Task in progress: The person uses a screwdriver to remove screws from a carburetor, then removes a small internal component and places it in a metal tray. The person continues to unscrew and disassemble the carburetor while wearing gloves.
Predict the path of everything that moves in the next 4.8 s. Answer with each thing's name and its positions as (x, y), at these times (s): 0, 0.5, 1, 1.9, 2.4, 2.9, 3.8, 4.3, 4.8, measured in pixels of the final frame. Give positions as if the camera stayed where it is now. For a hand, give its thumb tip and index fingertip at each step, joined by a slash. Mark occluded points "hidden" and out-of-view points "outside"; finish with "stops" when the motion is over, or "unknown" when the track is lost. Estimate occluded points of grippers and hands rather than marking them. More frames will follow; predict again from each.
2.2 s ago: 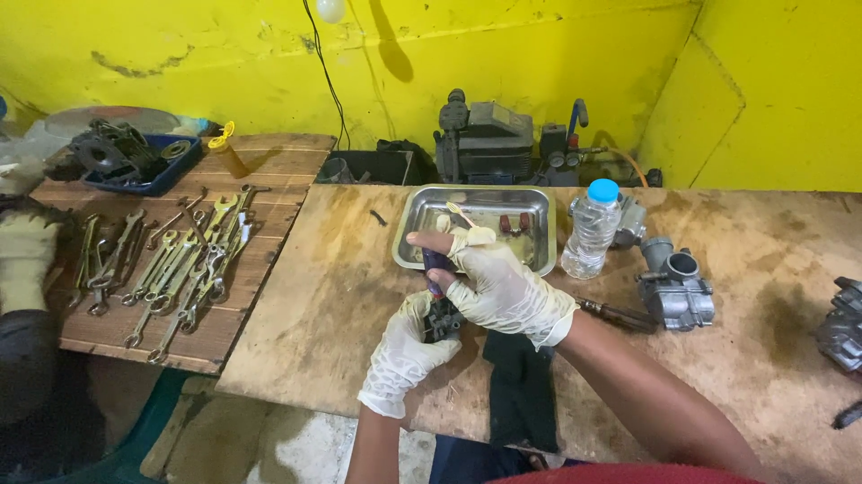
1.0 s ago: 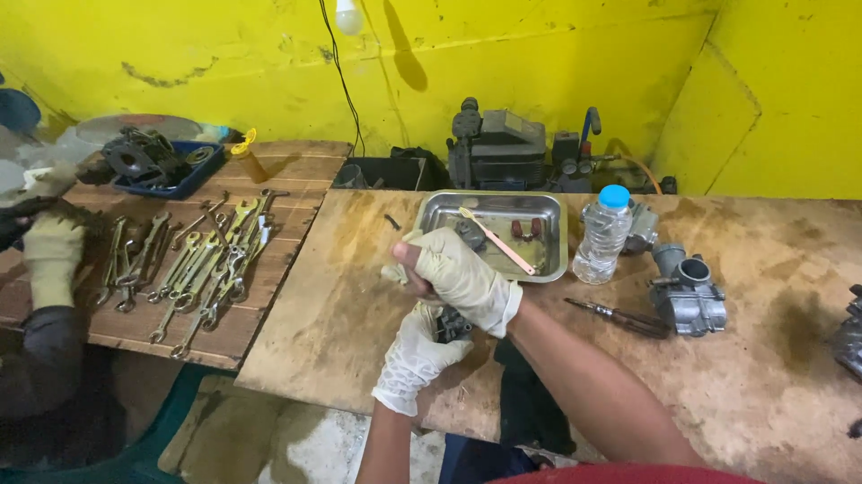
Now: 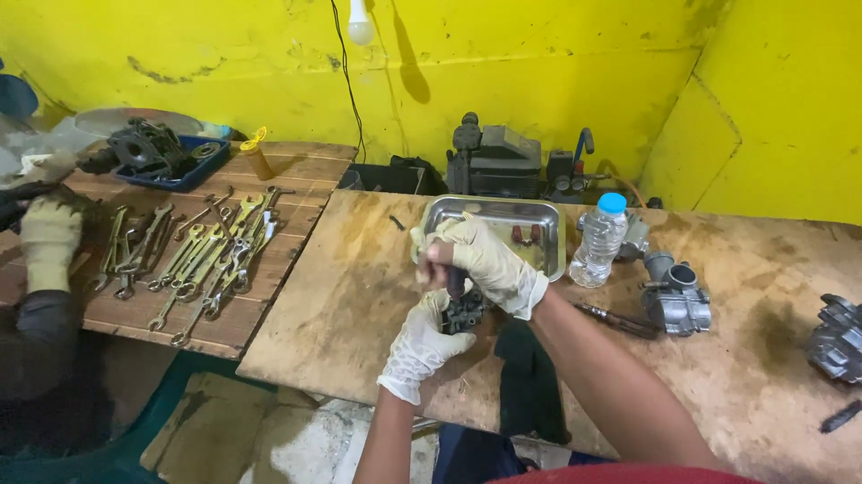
right hand: (417, 252)/(433, 285) (441, 242)/(431, 253) (441, 282)/(455, 264) (443, 275)/(437, 245) (452, 278)/(443, 250) (442, 275)/(434, 252) (447, 279)/(449, 250) (445, 286)/(437, 256) (446, 282)/(441, 249)

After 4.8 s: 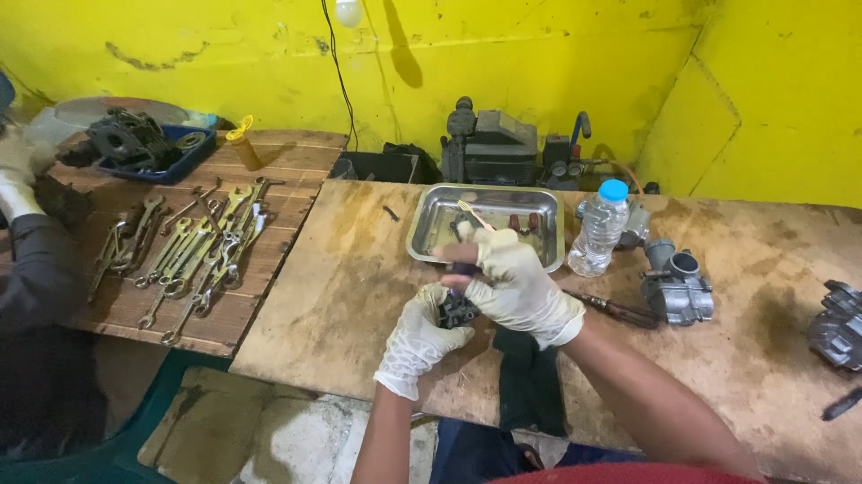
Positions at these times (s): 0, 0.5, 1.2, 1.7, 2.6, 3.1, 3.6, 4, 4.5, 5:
purple and red handled screwdriver: (461, 273) (464, 269) (469, 272) (463, 276) (523, 311) (521, 300) (537, 312) (556, 332) stops
left hand: (478, 327)/(464, 293) (477, 330)/(464, 295) (483, 327)/(469, 287) (479, 328)/(463, 295) (474, 335)/(468, 273) (472, 334)/(466, 270) stops
right hand: (443, 276)/(438, 241) (444, 276)/(442, 253) (446, 282)/(443, 258) (442, 284)/(441, 255) (510, 322)/(529, 313) (516, 325)/(525, 312) (527, 324)/(541, 308) (517, 270)/(522, 261) (515, 242)/(525, 229) (503, 224)/(509, 220)

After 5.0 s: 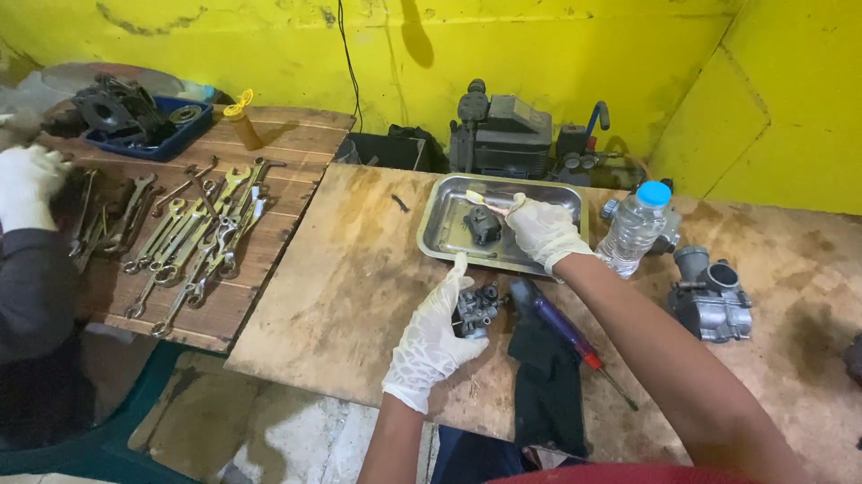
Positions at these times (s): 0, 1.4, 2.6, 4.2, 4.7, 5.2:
small grey carburetor body: (477, 309) (459, 311) (484, 307) (484, 313) (479, 313) (475, 314)
pink toothbrush: (498, 207) (531, 222) stops
left hand: (489, 342)/(477, 269) (487, 338)/(431, 242) (501, 340)/(457, 242) (505, 337)/(470, 254) (507, 341)/(462, 252) (511, 347)/(481, 266)
right hand: (516, 218)/(523, 214) (466, 330)/(465, 325) (504, 292)/(500, 282) (495, 269)/(495, 258) (482, 306)/(495, 300) (492, 302)/(493, 289)

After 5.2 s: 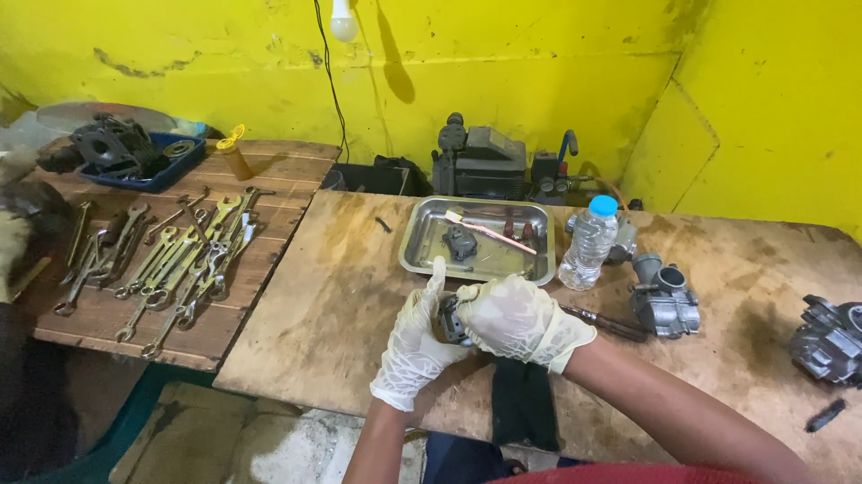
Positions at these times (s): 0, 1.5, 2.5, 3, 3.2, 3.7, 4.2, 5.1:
purple and red handled screwdriver: hidden hidden (521, 323) (550, 270) (508, 267) (490, 271) (489, 275) (485, 276)
left hand: (484, 348)/(455, 276) (482, 347)/(450, 258) (474, 337)/(438, 256) (478, 341)/(437, 255) (477, 345)/(440, 258) (478, 342)/(437, 261) (481, 337)/(439, 263) (482, 337)/(440, 279)
right hand: (469, 312)/(470, 301) (462, 323)/(473, 305) (503, 335)/(523, 314) (539, 266)/(535, 242) (526, 251)/(533, 226) (495, 260)/(516, 232) (487, 269)/(513, 238) (476, 280)/(498, 239)

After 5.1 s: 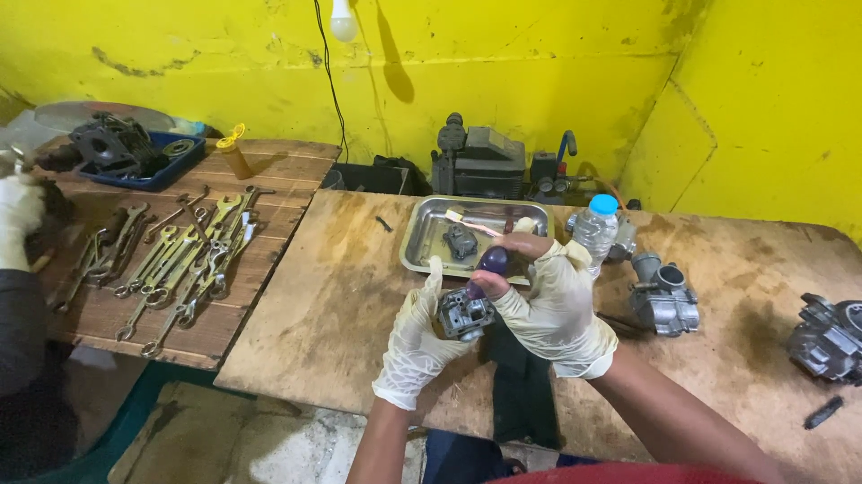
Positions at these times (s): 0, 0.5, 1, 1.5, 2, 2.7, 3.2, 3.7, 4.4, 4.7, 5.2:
small grey carburetor body: (466, 315) (468, 323) (473, 319) (503, 328) stops
purple and red handled screwdriver: (486, 274) (468, 288) (533, 315) (597, 369) (592, 367) (591, 368) (590, 367) (588, 371) (590, 365) (587, 369) (582, 376)
left hand: (483, 335)/(441, 277) (488, 334)/(446, 284) (478, 338)/(446, 269) (493, 352)/(494, 285) (505, 348)/(495, 286) (499, 348)/(496, 287) (504, 338)/(495, 287) (497, 347)/(495, 288) (500, 335)/(494, 288) stops
right hand: (477, 277)/(499, 237) (459, 289)/(453, 263) (532, 331)/(570, 300) (618, 396)/(627, 380) (621, 393)/(614, 377) (615, 400)/(629, 375) (612, 384)/(644, 394) (609, 400)/(633, 389) (608, 391)/(630, 384) (603, 391)/(621, 379) (608, 410)/(605, 386)

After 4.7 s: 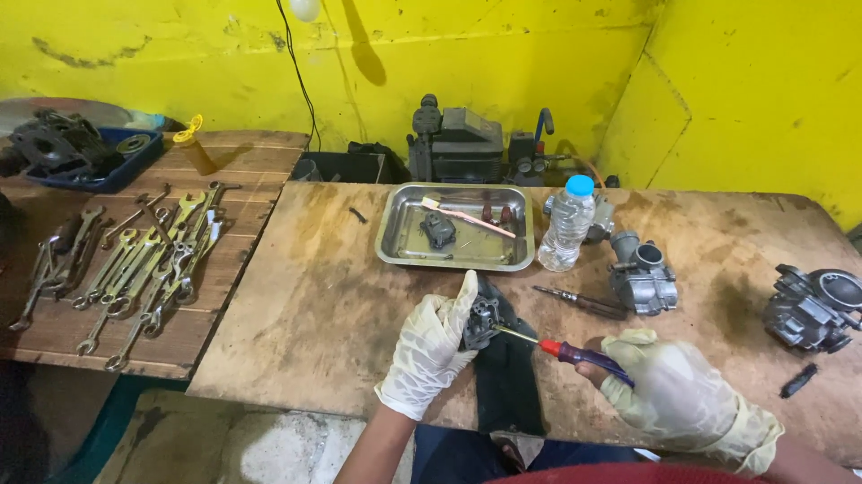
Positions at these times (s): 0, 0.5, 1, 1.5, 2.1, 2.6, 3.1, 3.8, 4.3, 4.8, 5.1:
small grey carburetor body: (481, 321) (482, 320) (479, 321) (479, 321) (458, 294) (453, 291) (445, 290) (444, 295) (449, 293) stops
purple and red handled screwdriver: (568, 354) (563, 361) (565, 362) (552, 348) (493, 234) (446, 222) (448, 228) (448, 237) (456, 236) (468, 236) (469, 239)
left hand: (480, 332)/(470, 280) (480, 330)/(470, 279) (473, 329)/(467, 281) (479, 322)/(466, 277) (462, 313)/(429, 245) (462, 314)/(423, 245) (472, 315)/(436, 247) (464, 315)/(429, 269) (464, 326)/(431, 265) (457, 319)/(421, 257) (454, 317)/(418, 255)
right hand: (585, 376)/(602, 362) (590, 395)/(587, 371) (575, 386)/(604, 380) (567, 372)/(578, 357) (495, 232)/(476, 210) (428, 222)/(416, 180) (436, 217)/(433, 198) (428, 206)/(405, 226) (439, 197)/(431, 219) (461, 192)/(452, 211) (456, 199)/(446, 219)

